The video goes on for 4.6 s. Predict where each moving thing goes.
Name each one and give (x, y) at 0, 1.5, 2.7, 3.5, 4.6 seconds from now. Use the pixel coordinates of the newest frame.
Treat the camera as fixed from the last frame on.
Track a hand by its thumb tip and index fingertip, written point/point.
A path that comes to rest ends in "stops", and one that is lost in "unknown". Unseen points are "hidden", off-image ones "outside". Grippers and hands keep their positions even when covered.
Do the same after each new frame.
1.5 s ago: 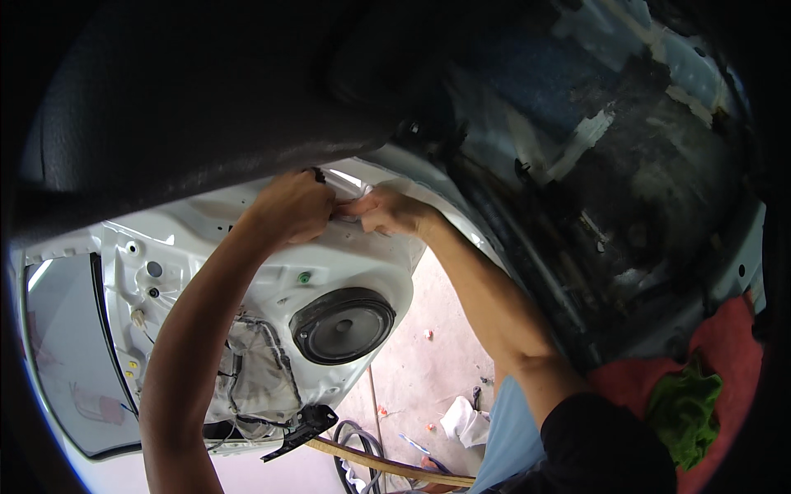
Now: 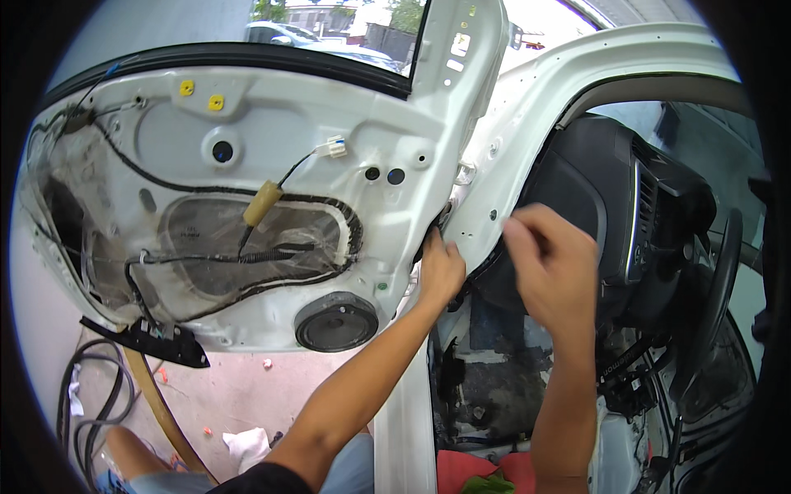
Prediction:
black rubber wiring boot: (434, 231) (454, 227) hidden hidden hidden
left hand: (450, 245)/(435, 226) (445, 248)/(438, 236) (447, 257)/(440, 242) (455, 264)/(442, 238) (453, 252)/(444, 241)
right hand: (514, 233)/(514, 237) (454, 215)/(457, 207) (453, 217)/(455, 202) (452, 217)/(457, 202) (453, 210)/(457, 193)

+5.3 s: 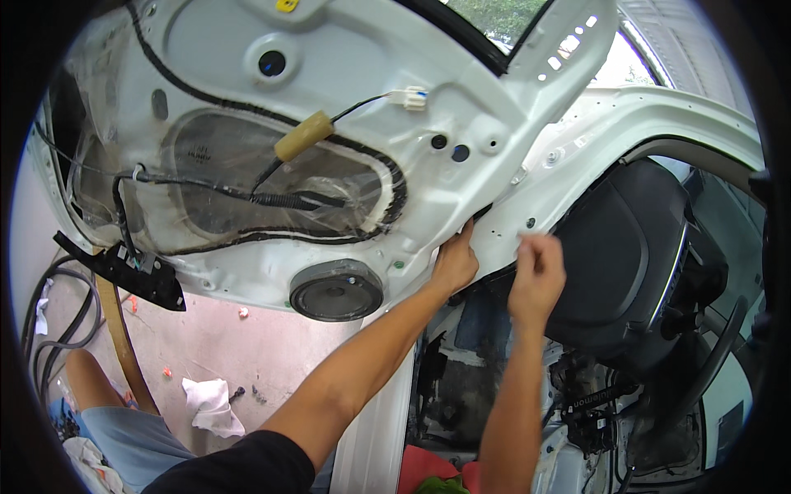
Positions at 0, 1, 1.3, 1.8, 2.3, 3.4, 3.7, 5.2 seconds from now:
black rubber wiring boot: (476, 217) (483, 203) (479, 208) (481, 204) hidden (464, 201) (453, 205) (441, 235)
left hand: (465, 249)/(469, 213) (477, 219)/(481, 196) (475, 222)/(476, 198) (477, 224)/(483, 195) (477, 220)/(485, 190) (467, 215)/(480, 191) (467, 220)/(472, 195) (471, 202)/(476, 187)
right hand: (518, 247)/(516, 240) (370, 374)/(383, 345) (373, 372)/(384, 346) (374, 370)/(383, 347) stops

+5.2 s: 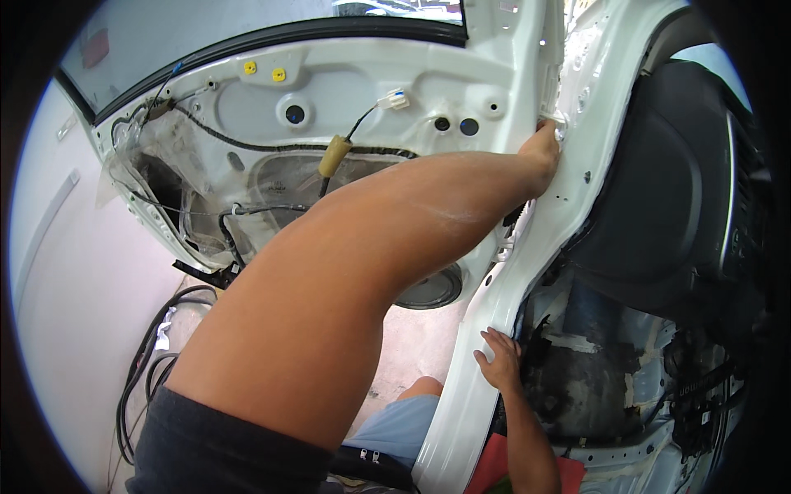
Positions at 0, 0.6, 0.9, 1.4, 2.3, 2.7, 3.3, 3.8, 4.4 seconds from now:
black rubber wiring boot: (515, 212) (525, 200) (530, 193) (539, 191) (550, 188) (548, 199) (547, 191) (539, 203) hidden
left hand: (532, 172)/(535, 157) (545, 181)/(552, 163) (556, 220)/(558, 197) (540, 201)/(528, 188) (547, 195)/(541, 187) (537, 209)/(537, 212) (541, 193)/(537, 197) (533, 195)/(534, 204) (562, 308)/(562, 291)
right hand: (477, 354)/(484, 335) (480, 355)/(486, 336) (479, 356)/(485, 336) (480, 355)/(488, 338) (481, 359)/(491, 341) (480, 359)/(489, 340) (486, 355)/(495, 339) (485, 354)/(490, 341) (496, 354)/(495, 335)

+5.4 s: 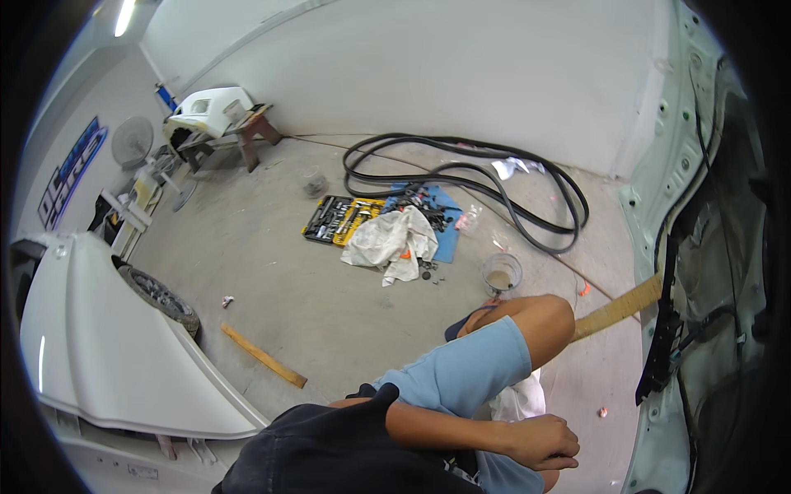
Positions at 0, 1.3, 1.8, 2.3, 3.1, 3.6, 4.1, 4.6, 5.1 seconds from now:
black-handled screwdriver: hidden hidden (403, 221) (427, 226) (463, 240) (510, 250) (517, 282) (514, 310) (493, 284)
left hand: (570, 464)/(556, 455) (345, 235)/(341, 236) (386, 236)/(385, 234) (430, 210)/(438, 222) (449, 247)/(453, 249) (427, 258)/(432, 249) (354, 219)/(355, 217) (354, 220)/(355, 219) (380, 209)/(386, 207)

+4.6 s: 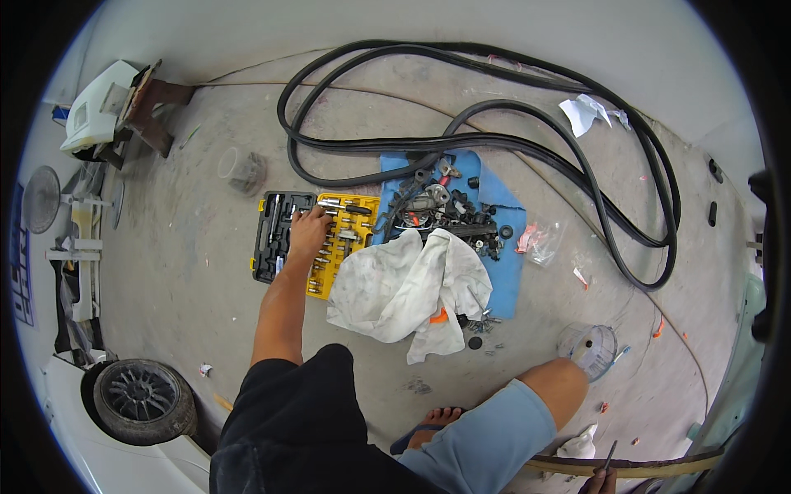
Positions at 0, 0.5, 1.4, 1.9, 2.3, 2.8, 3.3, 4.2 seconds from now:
black-handled screwdriver: (606, 469) outside hidden hidden hidden hidden hidden hidden
left hand: (327, 227)/(327, 222) (388, 286)/(399, 276) unknown
right hand: (600, 471)/(595, 470) outside/(602, 491) unknown

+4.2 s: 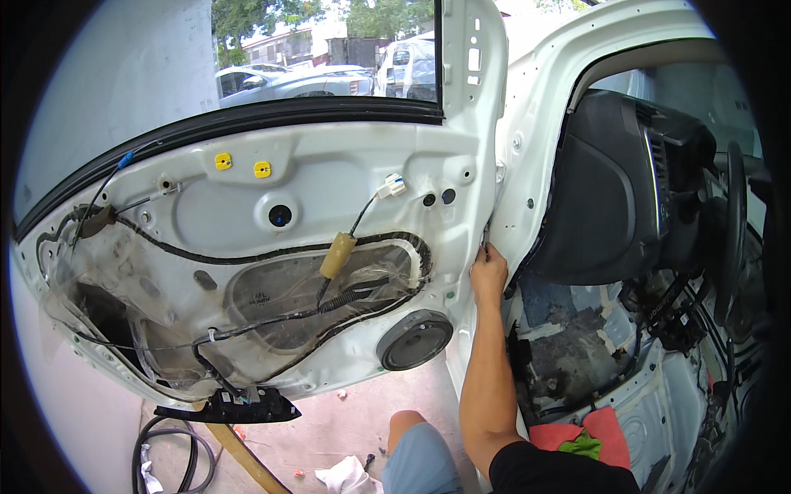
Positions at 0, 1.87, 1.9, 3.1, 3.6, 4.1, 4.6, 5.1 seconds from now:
black-handled screwdriver: (486, 247) (489, 233) (489, 233) (481, 243) (515, 325) (508, 357) stops
black rubber wiring boot: (487, 231) (487, 231) (487, 231) (487, 231) (479, 220) (473, 215) stops
left hand: outside outside outside (305, 483)/(307, 479) (496, 224)/(474, 218) (473, 218)/(468, 219) (475, 215)/(472, 214) (477, 210)/(473, 214)
right hand: (483, 246)/(483, 245) (484, 234)/(479, 238) (483, 233)/(478, 238) (479, 244)/(475, 244) (511, 336)/(506, 326) (508, 366)/(502, 360) (512, 364)/(506, 359) (516, 362)/(509, 358)

